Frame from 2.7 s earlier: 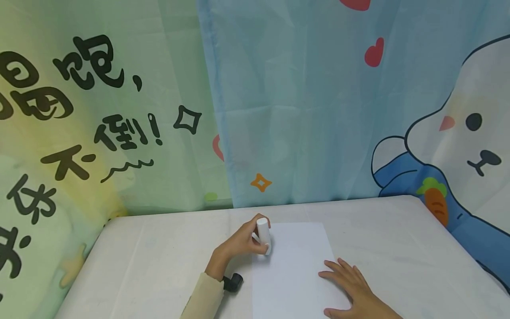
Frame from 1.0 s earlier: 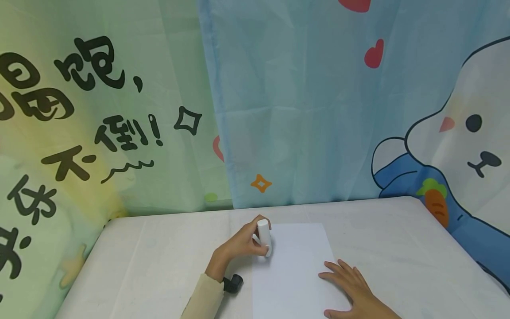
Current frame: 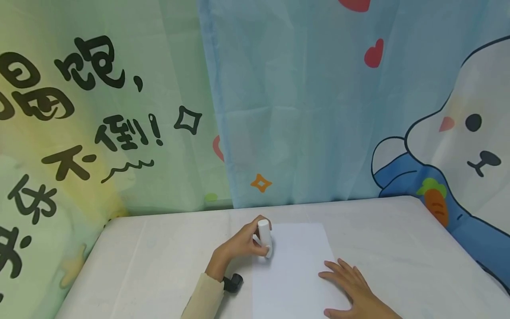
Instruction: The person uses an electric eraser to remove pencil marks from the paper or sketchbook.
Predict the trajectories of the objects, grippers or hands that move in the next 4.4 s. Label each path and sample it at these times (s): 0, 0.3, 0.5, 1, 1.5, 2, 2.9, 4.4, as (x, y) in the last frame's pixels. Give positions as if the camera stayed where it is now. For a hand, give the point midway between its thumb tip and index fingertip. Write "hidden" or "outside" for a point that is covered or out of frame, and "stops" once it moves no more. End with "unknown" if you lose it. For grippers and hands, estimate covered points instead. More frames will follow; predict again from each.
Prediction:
white electric eraser: (265, 236) (265, 235) (266, 234) (263, 231) stops
left hand: (285, 233) (285, 232) (284, 232) (281, 229) (279, 225) (278, 222) (280, 227) (280, 222)

